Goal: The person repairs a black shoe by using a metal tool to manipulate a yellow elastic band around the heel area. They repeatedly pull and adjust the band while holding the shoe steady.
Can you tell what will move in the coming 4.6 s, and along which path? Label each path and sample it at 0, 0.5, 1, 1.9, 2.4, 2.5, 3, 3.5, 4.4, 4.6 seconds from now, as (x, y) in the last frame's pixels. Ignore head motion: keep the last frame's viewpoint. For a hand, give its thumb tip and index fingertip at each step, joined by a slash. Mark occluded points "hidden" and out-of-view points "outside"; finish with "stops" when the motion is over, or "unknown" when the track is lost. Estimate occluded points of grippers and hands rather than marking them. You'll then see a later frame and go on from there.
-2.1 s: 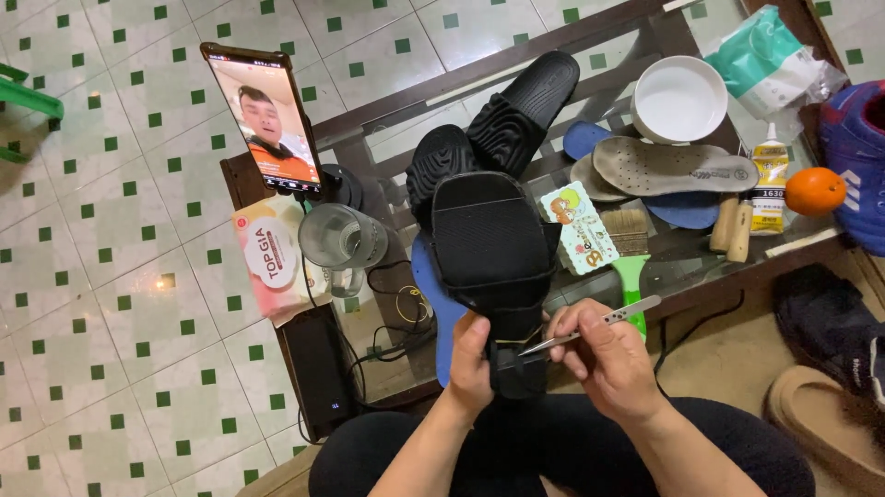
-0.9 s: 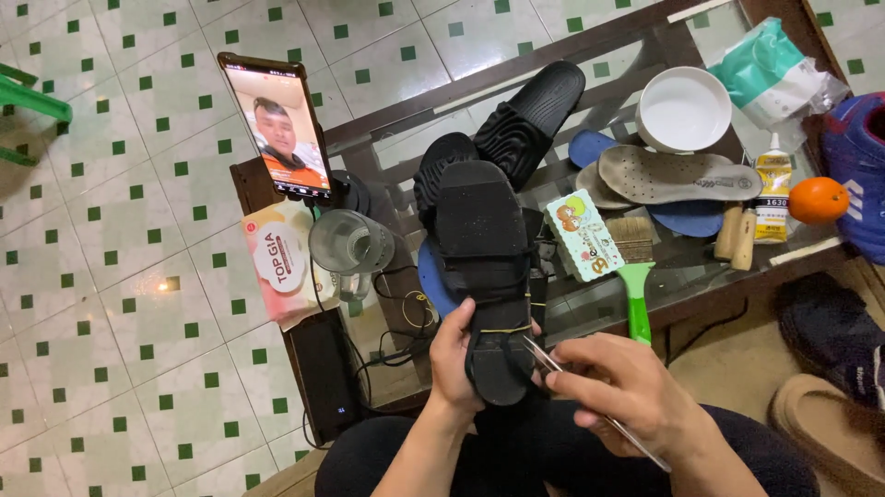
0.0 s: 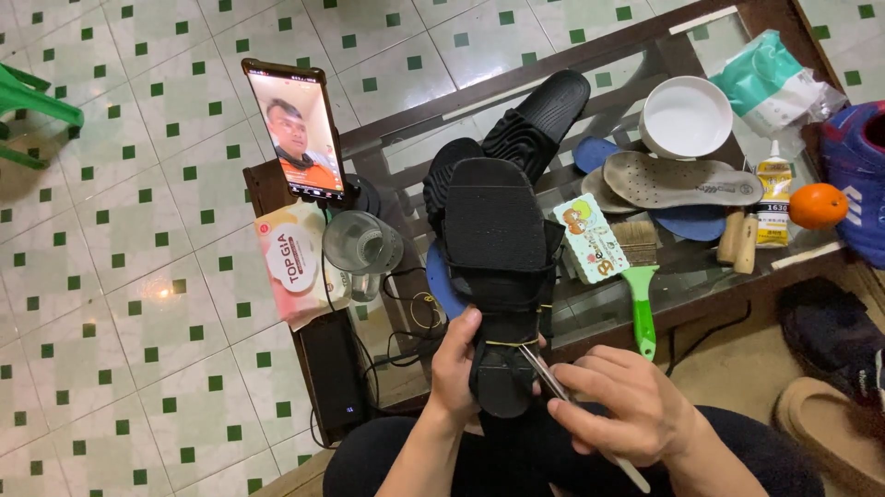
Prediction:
black heeled sandal: (501, 282) (510, 284) (522, 289) (514, 286) (519, 288) (520, 288) (532, 290) stops
metal tweezers: (581, 417) (580, 418) (593, 418) (576, 387) (557, 391) (555, 391) (561, 390) (569, 384) (580, 400) (576, 396)
yellow elastic band: (510, 344) (514, 345) (516, 351) (519, 345) (524, 342) (525, 340) (534, 347) (537, 344) stops
left hand: (471, 312)/(521, 307) (472, 319)/(501, 310) (486, 323)/(512, 333) (497, 335)/(517, 295) (508, 341)/(522, 298) (507, 340)/(522, 306) (513, 332)/(534, 293) (519, 353)/(533, 317) (528, 351)/(534, 341) (528, 340)/(533, 337)
right hand: (560, 435)/(555, 406) (564, 450)/(553, 407) (556, 420)/(559, 399) (549, 350)/(546, 340) (550, 356)/(542, 336) (549, 351)/(543, 333) (549, 357)/(557, 359) (552, 350)/(561, 349) (557, 359)/(565, 360) (554, 352)/(561, 350)

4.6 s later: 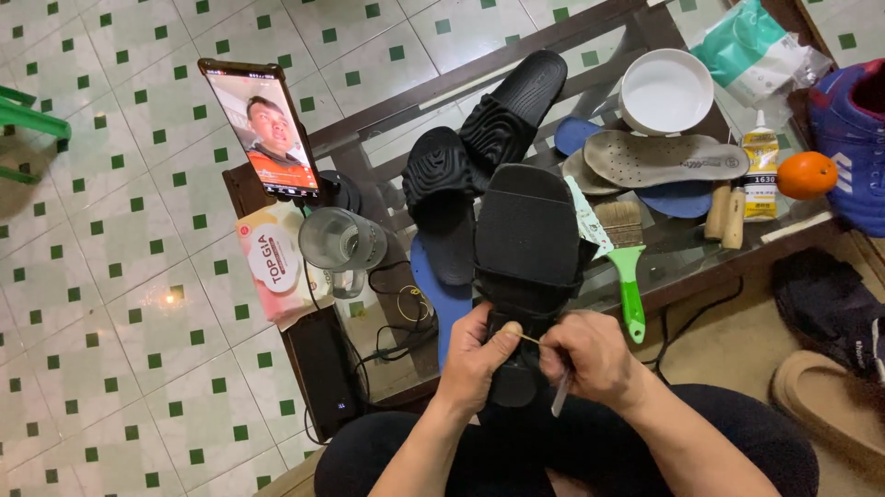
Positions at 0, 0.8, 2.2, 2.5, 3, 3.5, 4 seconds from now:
black heeled sandal: (523, 282) (505, 274) (498, 275) (499, 275) (495, 274) (501, 275) (509, 276)
metal tweezers: (564, 385) (611, 364) (587, 316) (575, 316) (582, 342) (619, 325) (580, 314)
yellow elastic band: (528, 338) (521, 323) (518, 326) (519, 326) (516, 323) stops
left hand: (515, 331)/(521, 327) (503, 319)/(512, 301) (500, 322)/(509, 294) (502, 322)/(508, 294) (498, 318)/(503, 290) (497, 327)/(507, 293) (483, 327)/(512, 296)
right hand: (542, 342)/(547, 340) (616, 367)/(579, 356) (615, 290)/(567, 313) (602, 286)/(558, 312) (593, 313)/(571, 344) (629, 314)/(596, 326) (568, 318)/(550, 327)

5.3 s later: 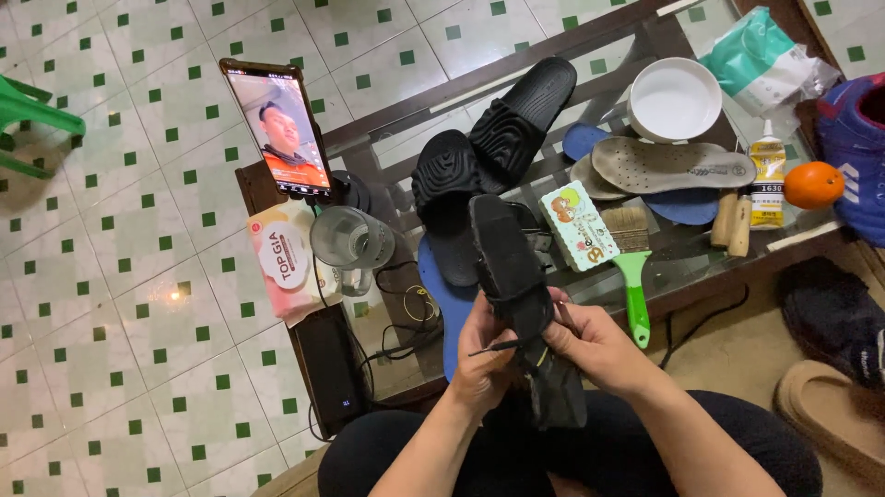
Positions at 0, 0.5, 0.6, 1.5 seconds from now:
black heeled sandal: (526, 306) (492, 307) (494, 308) (496, 298)
yellow elastic band: (542, 356) (514, 355) (515, 356) hidden
left hand: (519, 336)/(528, 280) (496, 317)/(531, 299) (495, 317)/(521, 295) (485, 304)/(530, 296)
right hand: (542, 326)/(531, 343) (533, 344)/(541, 337) (531, 337)/(552, 339) (530, 374)/(530, 348)

